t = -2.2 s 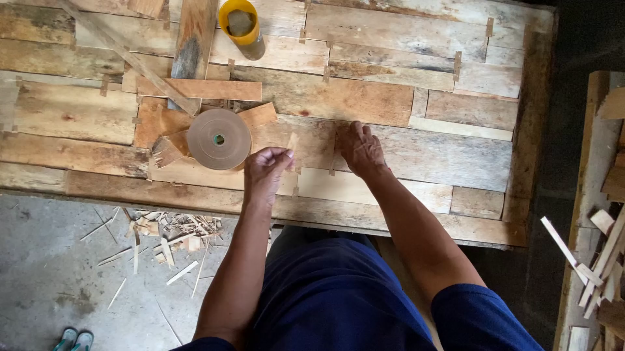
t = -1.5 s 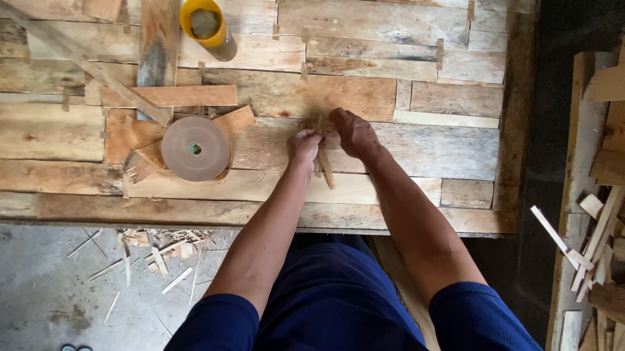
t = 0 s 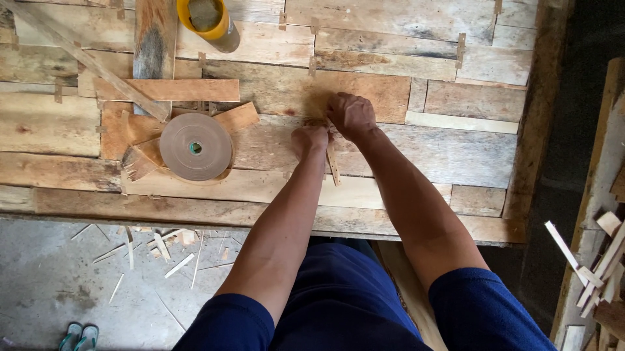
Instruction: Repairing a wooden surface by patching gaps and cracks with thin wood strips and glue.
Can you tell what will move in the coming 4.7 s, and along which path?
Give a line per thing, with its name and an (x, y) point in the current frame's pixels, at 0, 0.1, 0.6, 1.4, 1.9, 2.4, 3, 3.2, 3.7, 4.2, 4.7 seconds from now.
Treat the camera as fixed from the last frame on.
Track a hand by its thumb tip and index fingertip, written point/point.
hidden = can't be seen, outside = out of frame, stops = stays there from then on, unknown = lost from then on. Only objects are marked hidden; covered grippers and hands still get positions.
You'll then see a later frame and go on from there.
red utility knife: hidden hidden hidden hidden hidden (383, 190) (381, 184) (382, 176) (346, 123) (341, 125) (342, 125)
left hand: (267, 115)/(271, 123) (258, 117)/(263, 127) (300, 122)/(305, 137) (305, 115)/(314, 134) (322, 127)/(320, 126) (320, 127)/(320, 127) (322, 132)/(323, 131) stops
right hand: (327, 111)/(341, 111) (328, 111)/(342, 110) (328, 107)/(343, 98) (324, 119)/(342, 100) (324, 120)/(342, 100) (348, 117)/(345, 112) (374, 198)/(393, 191) (381, 185)/(392, 185) (362, 122)/(359, 117) (358, 123)/(354, 119) (363, 122)/(357, 119)

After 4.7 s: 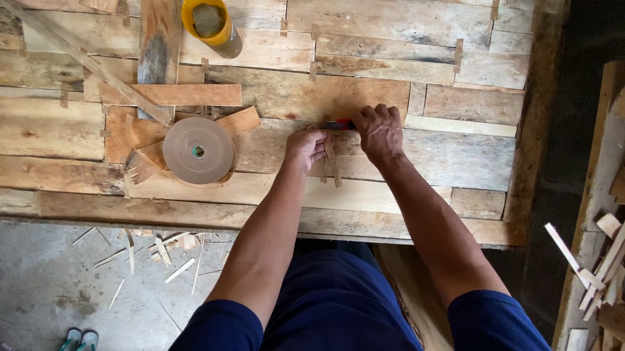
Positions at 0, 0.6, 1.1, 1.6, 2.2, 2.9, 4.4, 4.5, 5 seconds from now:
red utility knife: (345, 125) (370, 136) (352, 176) (340, 180) stops
strip of brown perforated tape: (331, 158) (321, 149) (234, 163) (196, 178) (196, 188) (199, 187) (465, 197) stops
left hand: (323, 132)/(325, 131) (317, 131)/(316, 134) (220, 147)/(218, 144) (176, 176)/(178, 171) (173, 185)/(175, 179) (188, 185)/(189, 181) (459, 196)/(458, 191) (461, 196)/(460, 191) (463, 189)/(454, 166)
right hand: (366, 122)/(359, 119) (382, 137)/(377, 134) (361, 178)/(355, 171) (324, 132)/(344, 137) (324, 124)/(339, 122) (328, 132)/(345, 123) (478, 196)/(479, 189) (480, 197)/(481, 191) (486, 200)/(495, 196)

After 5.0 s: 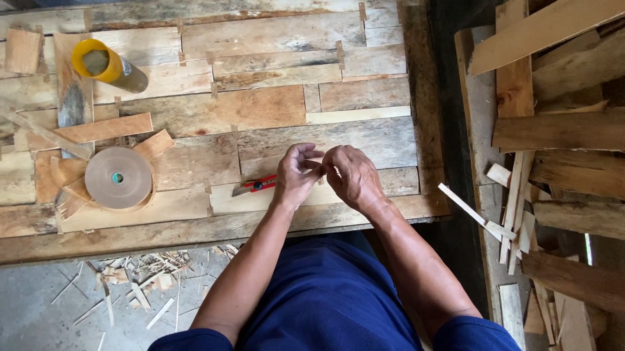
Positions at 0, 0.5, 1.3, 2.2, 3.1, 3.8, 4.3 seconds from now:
strip of brown perforated tape: (322, 168) (331, 164) (386, 127) (416, 113) (416, 117) stops
left hand: (326, 166)/(316, 147) (331, 167)/(329, 161) (381, 141)/(373, 124) (407, 131)/(407, 132) (417, 121)/(413, 130) (407, 130)/(403, 129) (415, 123)/(412, 129)
right hand: (328, 168)/(328, 162) (337, 164)/(336, 159) (398, 120)/(399, 113) (433, 90)/(430, 83) (412, 95)/(416, 88) (415, 94)/(415, 92) (414, 95)/(413, 94)

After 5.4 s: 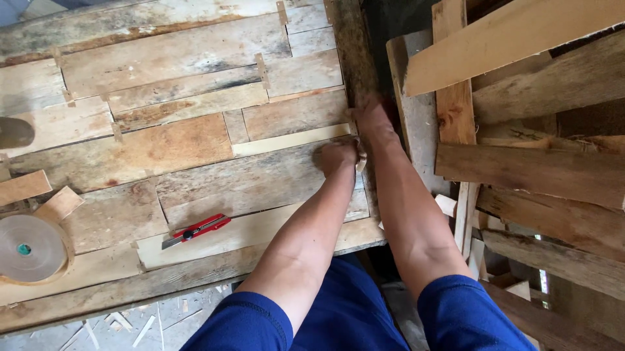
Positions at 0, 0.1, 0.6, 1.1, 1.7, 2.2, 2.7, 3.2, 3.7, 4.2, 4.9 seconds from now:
red utility knife: (198, 229) (198, 229) (198, 229) (198, 229) (198, 229) (182, 239) (209, 214) (357, 123) (378, 131) stops
left hand: (352, 142)/(351, 150) (354, 142)/(351, 149) (353, 143)/(353, 152) (352, 146)/(349, 152) (348, 135)/(351, 146) (359, 136)/(362, 141) stops
right hand: (347, 113)/(363, 102) (347, 115)/(361, 102) (353, 133)/(372, 106) (355, 126)/(369, 117) (257, 187)/(244, 180) (207, 240)/(195, 252) (211, 217)/(212, 200) (355, 137)/(357, 115) (383, 140)/(382, 129) (377, 147)/(383, 130) (374, 148)/(380, 130)

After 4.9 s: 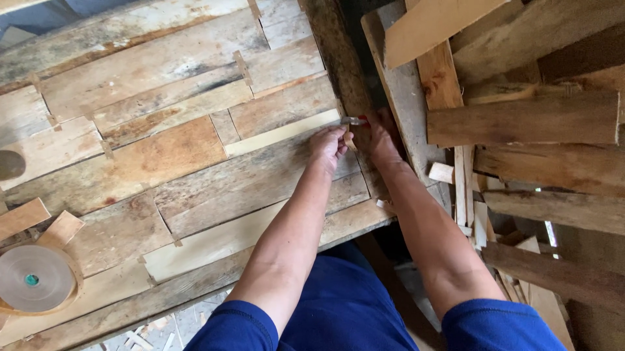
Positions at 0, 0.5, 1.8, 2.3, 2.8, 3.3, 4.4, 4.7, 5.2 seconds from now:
red utility knife: (361, 121) (362, 115) (194, 197) (207, 198) stops
strip of brown perforated tape: (349, 139) (343, 144) (156, 234) (245, 258) (298, 269) (301, 267) (369, 247) (369, 244) (379, 225)
left hand: (343, 128)/(344, 127) (333, 125)/(337, 126) (147, 231)/(151, 229) (245, 250)/(248, 248) (303, 259)/(303, 259) (304, 254)/(304, 255) (363, 244)/(356, 237) (369, 235)/(363, 233) (372, 210)/(374, 210)
right hand: (360, 132)/(363, 114) (358, 130)/(366, 114) (199, 215)/(189, 198) (272, 247)/(272, 242) (323, 234)/(333, 204) (328, 228)/(335, 197) (373, 245)/(374, 244) (379, 229)/(377, 230) (378, 212)/(376, 213)

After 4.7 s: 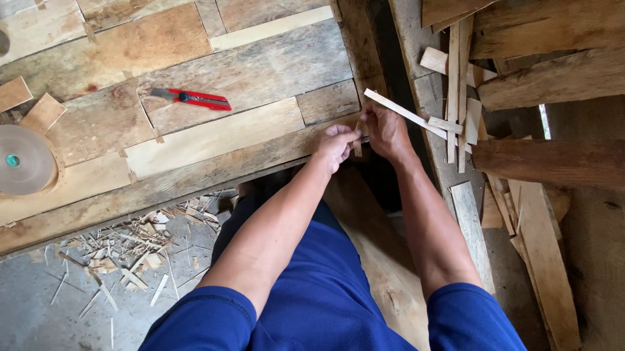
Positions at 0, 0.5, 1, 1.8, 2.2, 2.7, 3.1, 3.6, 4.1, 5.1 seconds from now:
strip of brown perforated tape: (358, 139) (371, 128) (366, 121) (366, 111) (366, 112) (369, 110) (367, 105) (367, 106) (366, 111) (370, 123)
left hand: (359, 135)/(353, 133) (366, 120)/(368, 120) (363, 118)/(362, 120) (362, 115)/(362, 119) (362, 114)/(362, 120) (363, 111)/(364, 120) (369, 109)/(363, 119) (367, 107)/(363, 121) (366, 111)/(362, 124) (367, 115)/(369, 112)
right hand: (369, 117)/(366, 118) (369, 101)/(368, 103) (362, 107)/(365, 99) (364, 92)/(366, 94) (365, 91)/(372, 94) (368, 97)/(371, 94) (365, 92)/(382, 83) (356, 97)/(375, 86) (367, 108)/(373, 86) (363, 109)/(377, 87)

